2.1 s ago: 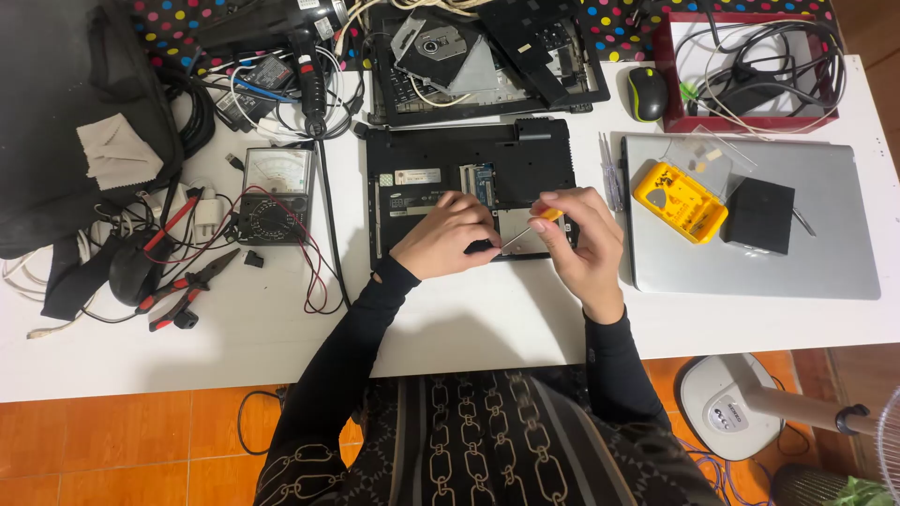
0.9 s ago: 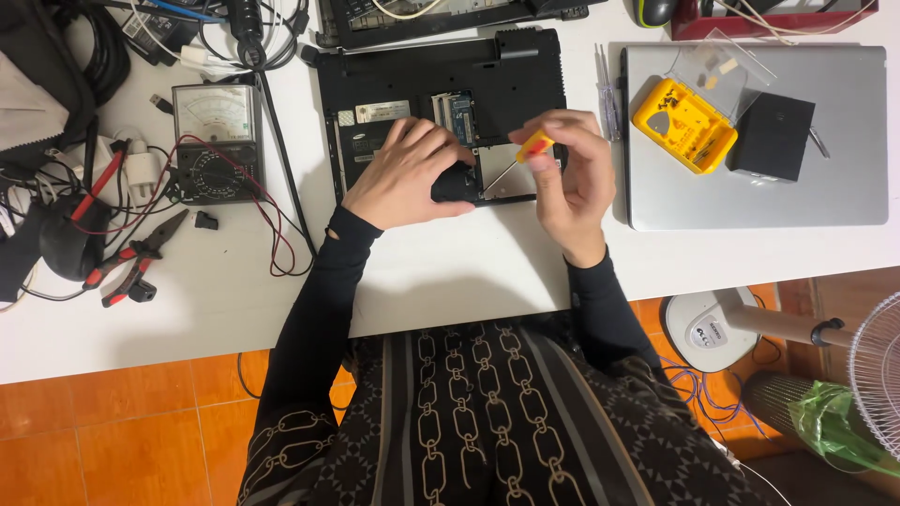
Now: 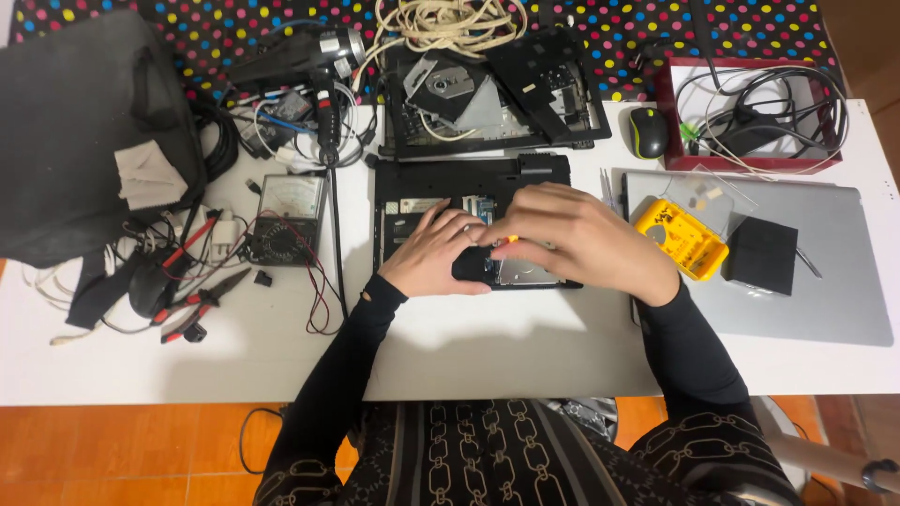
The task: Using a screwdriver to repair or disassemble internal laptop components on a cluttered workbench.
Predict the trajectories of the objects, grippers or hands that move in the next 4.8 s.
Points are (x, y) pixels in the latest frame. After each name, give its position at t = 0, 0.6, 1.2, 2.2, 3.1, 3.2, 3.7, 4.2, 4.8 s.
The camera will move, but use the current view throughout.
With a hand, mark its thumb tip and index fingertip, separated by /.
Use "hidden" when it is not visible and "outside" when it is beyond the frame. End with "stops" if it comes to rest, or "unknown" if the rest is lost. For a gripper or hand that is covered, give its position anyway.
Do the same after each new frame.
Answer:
yellow and red screwdriver: (510, 240) hidden hidden (504, 260) (504, 244) (504, 242) (504, 233) (505, 236) (505, 244)
left hand: (486, 293)/(483, 233) (479, 300)/(478, 233) (481, 298)/(481, 225) (481, 298)/(481, 227) (480, 298)/(476, 227) (481, 298)/(475, 228) (480, 300)/(473, 231) (481, 300)/(476, 228) (480, 302)/(465, 232)
right hand: (503, 261)/(485, 236) (506, 267)/(483, 235) (522, 265)/(492, 238) (508, 273)/(485, 244) (514, 268)/(479, 255) (516, 260)/(474, 248) (505, 248)/(485, 217) (507, 254)/(485, 226) (518, 253)/(490, 236)

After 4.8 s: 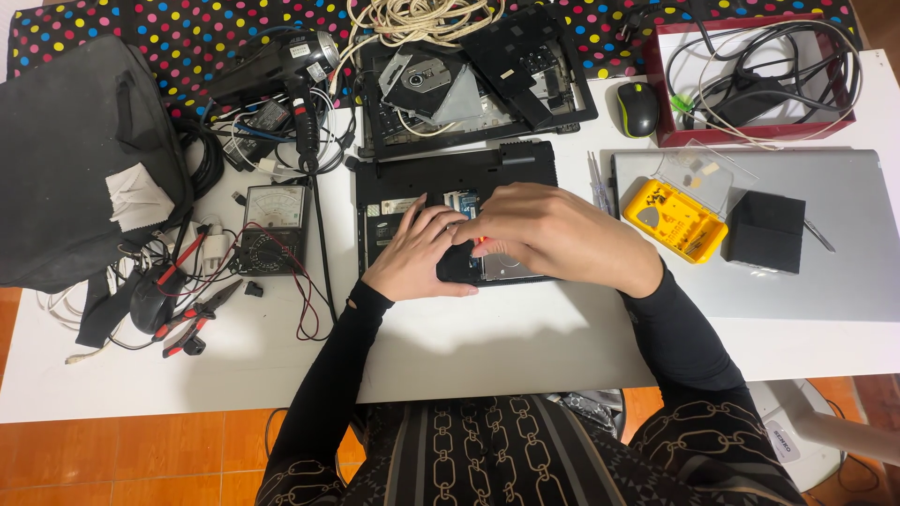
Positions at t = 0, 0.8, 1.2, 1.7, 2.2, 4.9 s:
yellow and red screwdriver: (478, 242) (649, 131) (657, 143) (673, 136) hidden hidden
left hand: (475, 297)/(456, 226) (479, 296)/(479, 237) (512, 300)/(518, 260) (521, 292)/(520, 255) (538, 338)/(520, 288) (668, 240)/(662, 243)
right hand: (493, 250)/(462, 235) (705, 146)/(706, 129) (845, 215)/(846, 205) (796, 273)/(796, 262) (790, 266)/(788, 257) unknown

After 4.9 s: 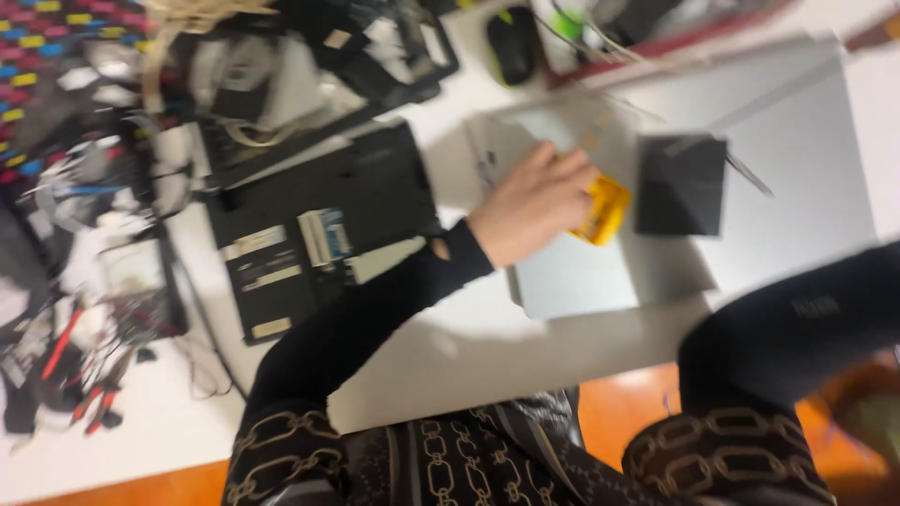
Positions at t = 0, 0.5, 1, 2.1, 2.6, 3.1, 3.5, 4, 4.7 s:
yellow and red screwdriver: hidden hidden (835, 26) (611, 201) (572, 272) (520, 339) (476, 344) (418, 339) (468, 165)
left hand: (573, 216)/(567, 218) (551, 201)/(546, 209) (559, 215)/(558, 200) (303, 224)/(293, 232) (325, 238)/(303, 263) (326, 235)/(307, 255) (341, 231)/(314, 243) (365, 232)/(343, 231) (468, 214)/(458, 207)

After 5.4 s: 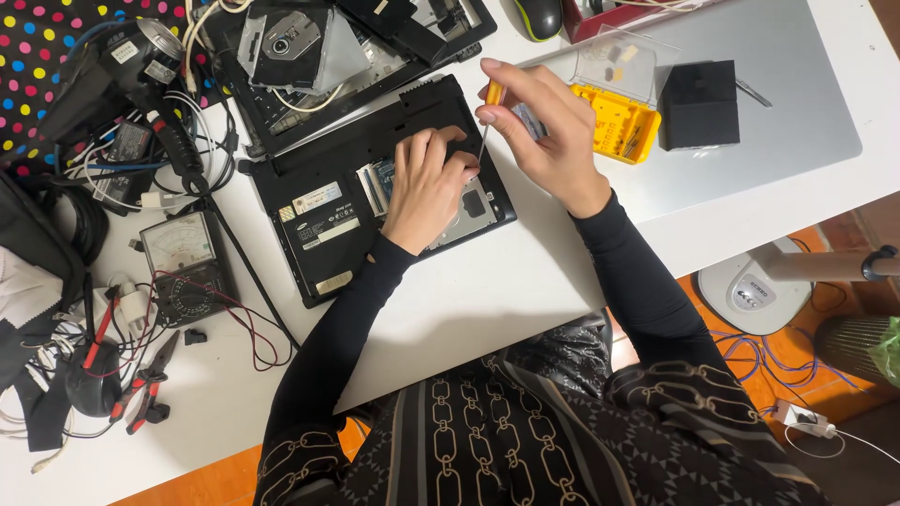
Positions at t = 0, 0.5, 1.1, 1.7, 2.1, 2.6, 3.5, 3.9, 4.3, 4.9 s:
yellow and red screwdriver: (492, 101) (493, 103) (489, 114) (495, 106) (498, 105) (498, 104) (489, 114) stops
left hand: (473, 173)/(469, 167) (472, 176)/(468, 170) (466, 211)/(458, 170) (459, 236)/(461, 188) (458, 236)/(462, 188) (457, 235)/(461, 189) (458, 239)/(463, 194) (457, 238)/(461, 192) stops
right hand: (477, 114)/(489, 62) (479, 118)/(491, 70) (476, 128)/(484, 86) (481, 119)/(492, 75) (485, 118)/(494, 74) (484, 117)/(495, 72) (496, 113)/(493, 75) (497, 119)/(489, 88) (497, 114)/(489, 82) (488, 119)/(486, 89)

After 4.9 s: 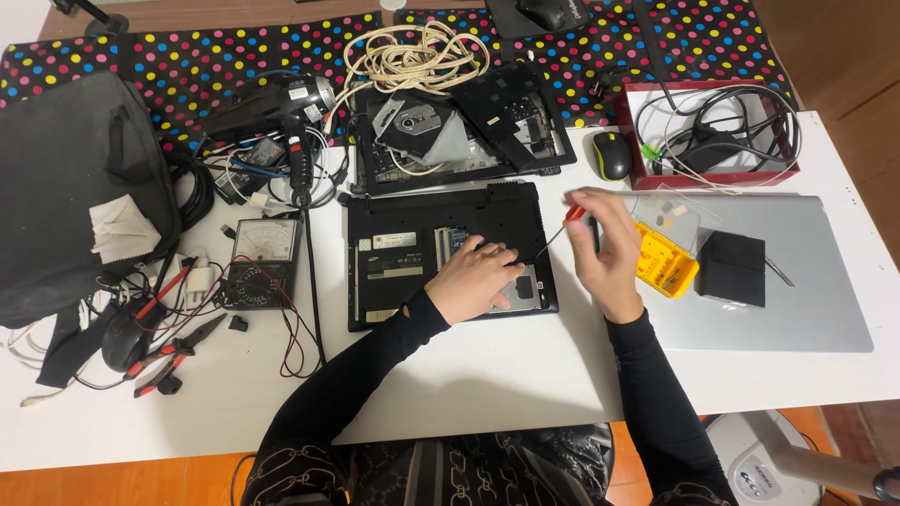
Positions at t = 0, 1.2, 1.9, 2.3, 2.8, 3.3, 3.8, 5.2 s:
yellow and red screwdriver: (570, 218) (573, 219) (570, 218) (572, 220) (567, 218) (575, 219) (574, 219) (599, 197)
right hand: (569, 219)/(576, 196) (559, 218)/(577, 198) (555, 221)/(578, 199) (556, 220)/(574, 202) (557, 219)/(571, 198) (555, 220)/(577, 204) (557, 221)/(575, 204) (601, 195)/(622, 166)

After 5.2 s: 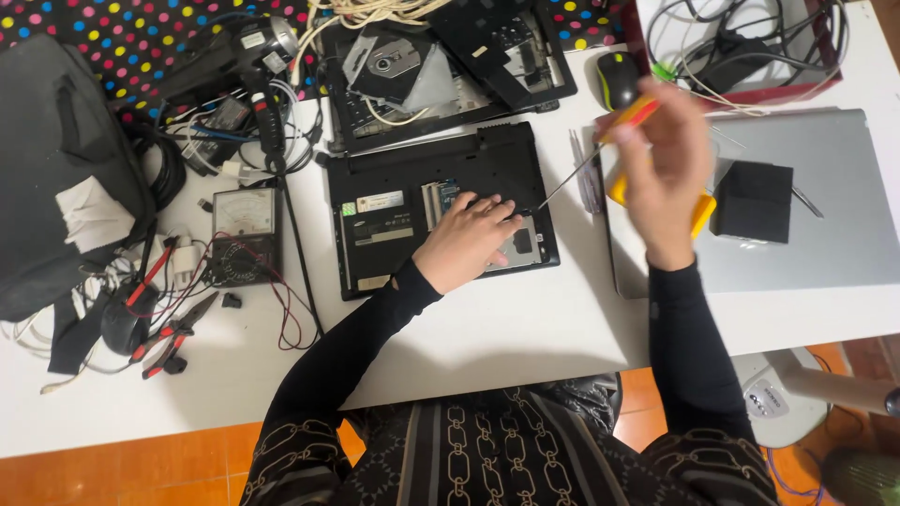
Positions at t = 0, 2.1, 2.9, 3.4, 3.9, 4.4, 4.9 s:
yellow and red screwdriver: (610, 134) (696, 159) (699, 154) (837, 104) (839, 119) (831, 99) (742, 117)
left hand: (502, 263)/(516, 219) (628, 217)/(641, 211) (635, 222)/(640, 211) (638, 212)/(642, 213) (609, 209)/(624, 203) (507, 180)/(508, 178) (446, 178)/(433, 179)
right hand: (613, 130)/(639, 92) (825, 146)/(825, 147) (819, 139)/(823, 142) (886, 103)/outside (887, 116)/outside (886, 89)/outside (822, 85)/outside

